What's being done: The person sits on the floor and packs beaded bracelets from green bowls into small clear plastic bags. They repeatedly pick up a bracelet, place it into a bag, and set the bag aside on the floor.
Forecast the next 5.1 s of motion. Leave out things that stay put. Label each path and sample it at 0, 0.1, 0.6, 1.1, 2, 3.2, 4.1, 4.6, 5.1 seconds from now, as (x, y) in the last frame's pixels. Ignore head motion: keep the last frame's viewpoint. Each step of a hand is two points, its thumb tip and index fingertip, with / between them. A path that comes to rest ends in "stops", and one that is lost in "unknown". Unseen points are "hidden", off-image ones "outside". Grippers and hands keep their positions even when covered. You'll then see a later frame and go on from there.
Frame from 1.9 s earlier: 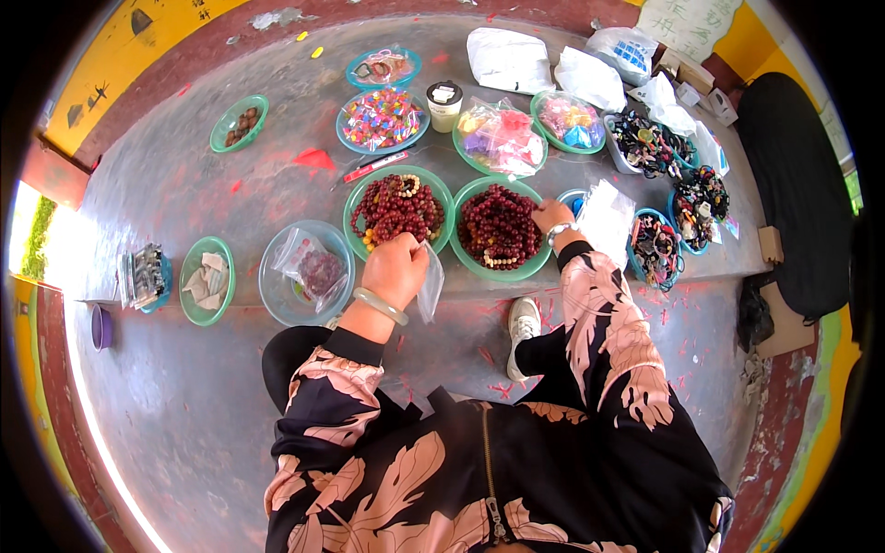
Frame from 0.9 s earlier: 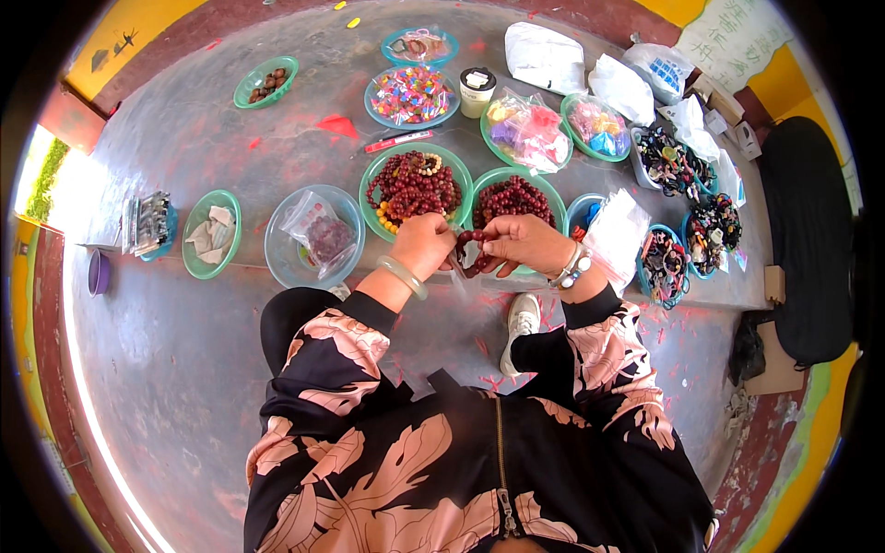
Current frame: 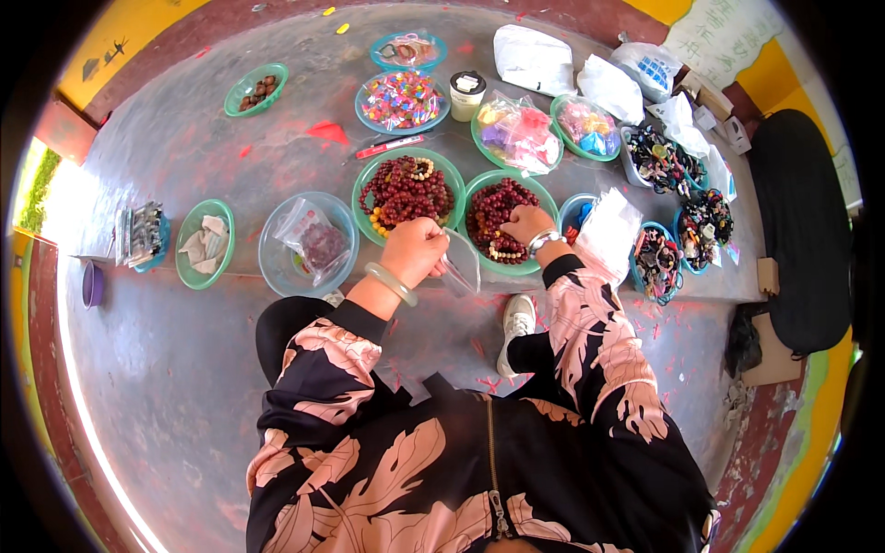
clear zip bag: (460, 264) (461, 264) (461, 266) (463, 264) (463, 260) (481, 243) (485, 252) (470, 220) (413, 200)
dark red bead bracelet: hidden (496, 231) (493, 214) (486, 216) (464, 239) (485, 251) (492, 259) (474, 237) (420, 214)
left hand: (445, 238)/(443, 247) (446, 238)/(445, 246) (447, 239)/(444, 246) (446, 240)/(445, 247) (444, 222)/(447, 230) (474, 275)/(485, 244) (474, 259)/(489, 243) (461, 227)/(475, 209) (402, 202)/(414, 193)
right hand: (504, 226)/(515, 223) (492, 228)/(506, 222) (496, 200)/(496, 205) (499, 206)/(497, 200) (476, 241)/(473, 231) (506, 220)/(490, 211) (514, 195)/(511, 169) (510, 193)/(490, 197) (532, 173)/(505, 177)

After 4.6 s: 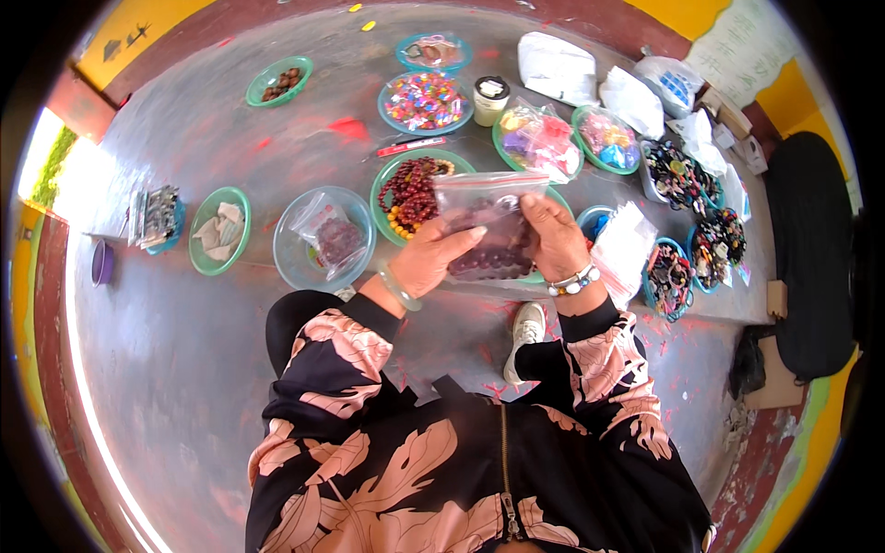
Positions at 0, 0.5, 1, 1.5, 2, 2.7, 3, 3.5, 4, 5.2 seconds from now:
clear zip bag: (491, 225) (436, 201) (329, 232) stops
dark red bead bracelet: (494, 242) (441, 216) (339, 240) hidden hidden hidden hidden hidden hidden hidden
clear zip bag: hidden hidden hidden hidden hidden hidden hidden (627, 241) (580, 210) (487, 227)
left hand: (481, 231)/(496, 214) (424, 202)/(436, 194) (316, 218)/(317, 217) (322, 231)/(307, 227) (339, 210)/(329, 203) (479, 239)/(473, 238) (484, 244)/(476, 244) (481, 248)/(474, 248) (496, 244)/(486, 239) (463, 244)/(473, 220)
right hand: (532, 202)/(511, 204) (553, 183)/(527, 185) (529, 192)/(511, 198) (510, 209)/(497, 215) (642, 190)/(628, 186) (602, 264)/(608, 248) (609, 258)/(609, 251) (616, 250)/(616, 250) (577, 212)/(575, 214) (495, 257)/(497, 250)

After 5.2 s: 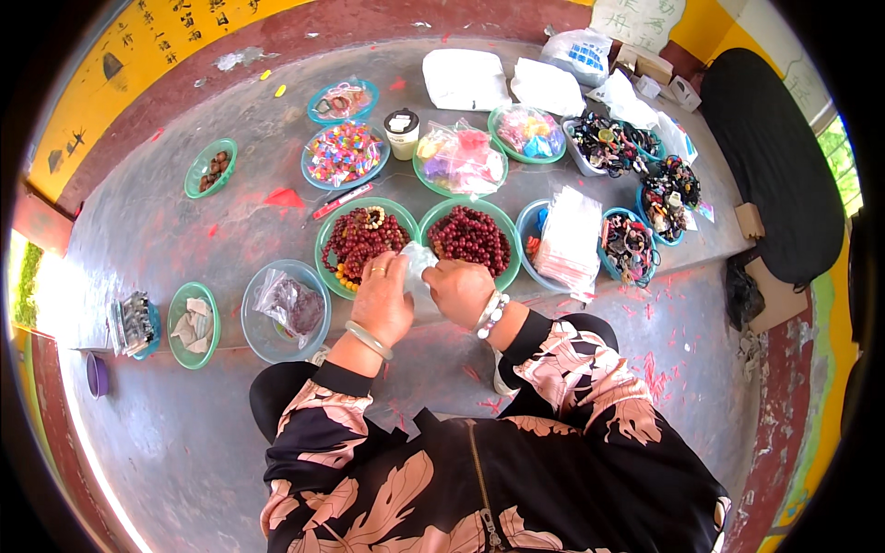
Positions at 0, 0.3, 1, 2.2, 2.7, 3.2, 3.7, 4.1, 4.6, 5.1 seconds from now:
clear zip bag: (418, 263) (408, 275) (425, 301) (423, 298) (433, 299) (438, 298) (437, 297) (434, 307) (434, 312) (438, 303)
dark red bead bracelet: hidden hidden hidden (492, 237) (492, 214) (499, 218) (460, 238) (436, 295) (433, 301) (428, 300)
left hand: (400, 285)/(402, 261) (402, 286)/(403, 285) (404, 302)/(404, 299) (400, 294)/(393, 299) (412, 299)/(404, 301) (416, 299)/(409, 302) (412, 292)/(405, 297) (415, 294)/(411, 296) (421, 298)/(423, 298) (421, 297)/(421, 296)
right hand: (435, 288)/(434, 281) (436, 287)/(432, 278) (447, 292)/(441, 291) (495, 225)/(504, 227) (526, 188)/(499, 191) (519, 197)/(498, 196) (458, 251)/(450, 214) (449, 294)/(441, 294) (442, 306)/(436, 290) (446, 288)/(441, 278)

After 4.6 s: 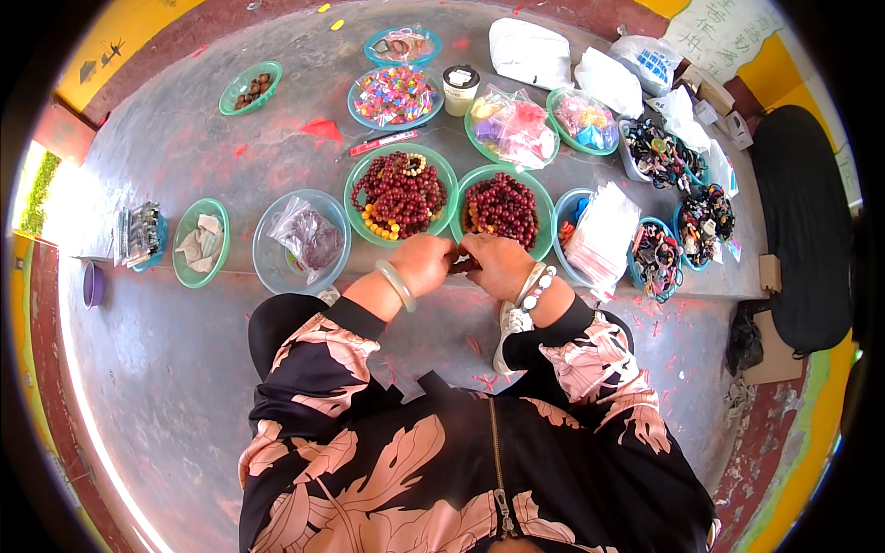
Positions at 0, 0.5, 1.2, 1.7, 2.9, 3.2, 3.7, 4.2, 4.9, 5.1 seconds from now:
clear zip bag: (460, 274) (467, 265) (465, 256) (463, 258) (467, 268) (467, 265) (462, 272) (462, 277) (466, 266) (463, 267)
dark red bead bracelet: hidden hidden hidden (504, 226) (505, 206) (504, 210) (467, 264) (462, 260) (468, 250) (463, 256)
right hand: (470, 269)/(468, 251) (480, 251)/(477, 239) (511, 231)/(513, 223) (504, 237)/(503, 225) (533, 177)/(487, 186) (510, 209)/(491, 199) (476, 268)/(477, 261) (472, 259)/(470, 250) (493, 241)/(492, 236) (481, 253)/(481, 247)

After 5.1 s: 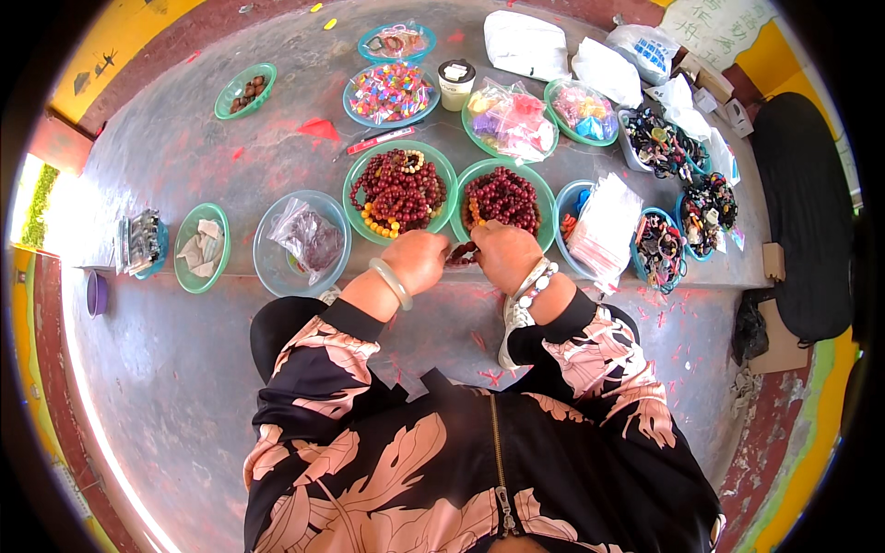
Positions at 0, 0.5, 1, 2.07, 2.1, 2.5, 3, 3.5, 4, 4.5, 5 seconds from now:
clear zip bag: (463, 264) (459, 253) (443, 249) (472, 214) (471, 218) (450, 224) (483, 210) (328, 205) (286, 244) (280, 241) (291, 238)
dark red bead bracelet: hidden hidden (453, 288) (452, 268) (452, 268) (452, 259) (480, 249) (368, 230) hidden hidden hidden
dark red bead bracelet: (463, 253) (450, 251) (459, 268) (471, 235) (469, 234) (453, 245) (485, 233) (369, 213) hidden hidden hidden
left hand: (443, 251)/(443, 251) (439, 242)/(443, 243) (413, 185)/(438, 194) (458, 212)/(468, 199) (454, 207)/(463, 195) (426, 207)/(437, 203) (473, 231)/(478, 219) (350, 197)/(356, 196) (283, 248)/(280, 257) (294, 257)/(281, 250) (300, 253)/(292, 250)
right hand: (481, 249)/(481, 243) (484, 244)/(480, 211) (461, 249)/(447, 229) (506, 191)/(490, 185) (503, 194)/(488, 188) (504, 194)/(484, 199) (545, 170)/(528, 171) (561, 161)/(538, 162) (521, 167)/(500, 176) (504, 173)/(485, 184) (501, 178)/(482, 190)

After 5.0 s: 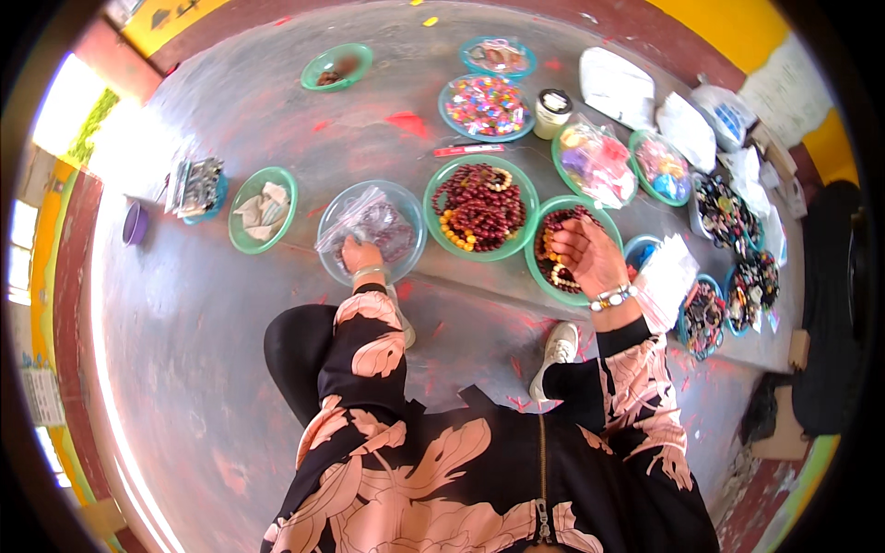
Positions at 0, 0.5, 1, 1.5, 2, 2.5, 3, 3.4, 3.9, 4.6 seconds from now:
clear zip bag: hidden hidden hidden hidden hidden hidden hidden (665, 266) (676, 269) (543, 242)
left hand: (362, 241)/(353, 236) (368, 278)/(375, 279) (364, 268)/(372, 267) (387, 236)/(395, 238) (355, 257)/(373, 251) (478, 218)/(488, 222) (495, 221)/(504, 227) (509, 225)/(516, 228) (513, 229)/(520, 233) (556, 268)/(554, 273)
right hand: (588, 219)/(568, 226) (594, 221)/(575, 227) (618, 213)/(599, 216) (733, 277)/(726, 283) (640, 286)/(645, 282) (664, 296)/(664, 298) (641, 286)/(641, 288) (649, 288)/(649, 291) (681, 271)/(679, 272) (564, 272)/(563, 262)

